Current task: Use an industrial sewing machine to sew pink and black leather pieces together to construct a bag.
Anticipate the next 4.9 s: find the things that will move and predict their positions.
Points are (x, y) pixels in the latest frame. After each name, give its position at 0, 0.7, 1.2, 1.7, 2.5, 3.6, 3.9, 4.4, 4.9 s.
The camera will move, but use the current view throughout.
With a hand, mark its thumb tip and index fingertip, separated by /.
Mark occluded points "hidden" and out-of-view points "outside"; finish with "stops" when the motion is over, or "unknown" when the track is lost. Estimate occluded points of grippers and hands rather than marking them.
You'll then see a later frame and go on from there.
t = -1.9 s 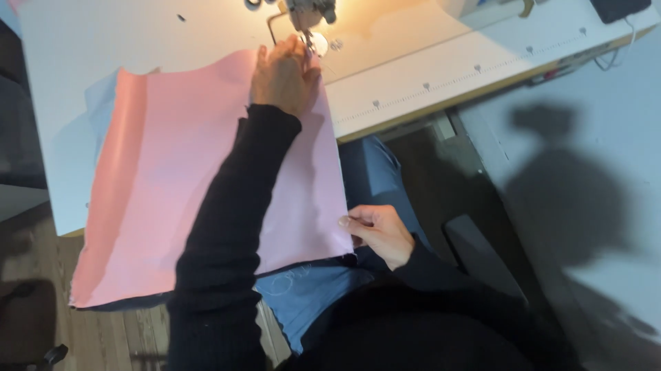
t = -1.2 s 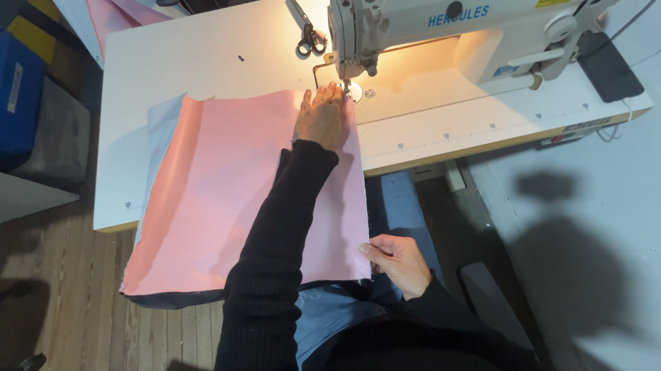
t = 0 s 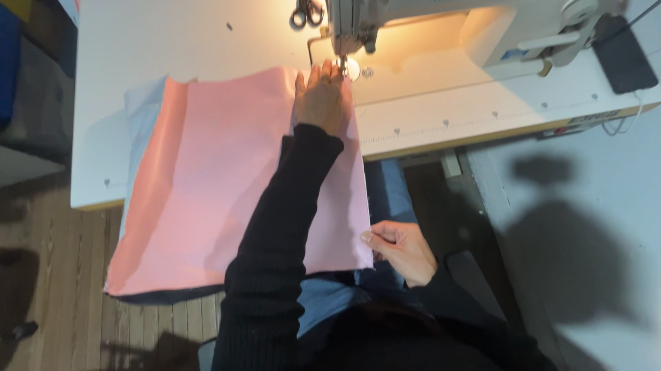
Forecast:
pink and black leather pieces: (245, 180) (244, 178) (239, 179) (236, 172) (245, 190) (242, 173) (240, 172) (240, 168) (248, 182)
left hand: (336, 88)/(334, 65) (336, 89)/(336, 62) (335, 87)/(334, 62) (337, 84)/(336, 60) (326, 72)/(315, 59) (334, 61)/(324, 65) (337, 58)/(325, 65) (348, 57)/(326, 58) (335, 67)/(325, 67)
right hand: (366, 239)/(360, 240) (368, 239)/(362, 238) (365, 236)/(358, 236) (361, 236)/(354, 237) (370, 237)/(364, 238) (357, 227)/(350, 233) (357, 225)/(350, 228) (357, 227)/(350, 229) (368, 224)/(361, 227)

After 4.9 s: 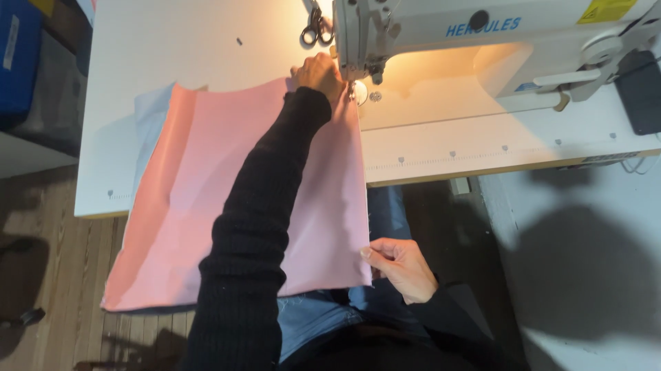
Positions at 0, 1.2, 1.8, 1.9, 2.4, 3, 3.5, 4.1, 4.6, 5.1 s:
pink and black leather pieces: (246, 196) (233, 160) (231, 168) (234, 165) (235, 169) (235, 171) (232, 173) (237, 168) (242, 160) (242, 159)
left hand: (345, 83)/(335, 82) (326, 261)/(326, 227) (329, 268)/(328, 229) (334, 269)/(332, 230) (341, 265)/(341, 230) (346, 265)/(344, 228) (348, 266)/(346, 230) (361, 252)/(354, 217) (348, 252)/(345, 216) (350, 253)/(348, 216)
right hand: (365, 252)/(358, 253) (370, 152)/(347, 131) (353, 150)/(344, 138) (352, 149)/(347, 136) (353, 149)/(346, 129) (356, 153)/(350, 134) (357, 155)/(347, 133) (356, 143)/(344, 126) (357, 153)/(346, 130) (361, 164)/(349, 142)

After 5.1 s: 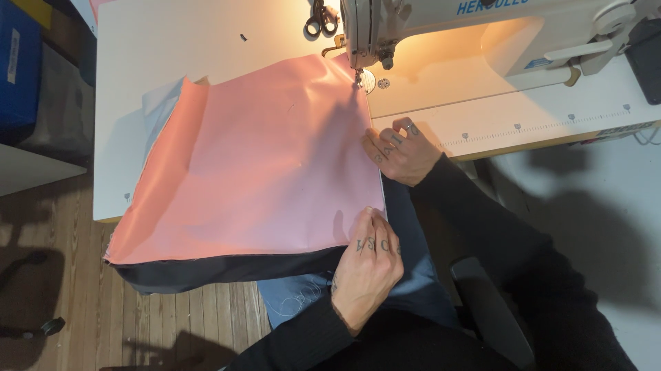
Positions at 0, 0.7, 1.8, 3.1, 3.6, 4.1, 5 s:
pink and black leather pieces: (260, 165) (259, 170) (274, 176) stops
left hand: (384, 250)/(377, 213) (384, 252)/(377, 215) (330, 61)/(314, 49) (343, 64)/(330, 55) (347, 58)/(341, 52) stops

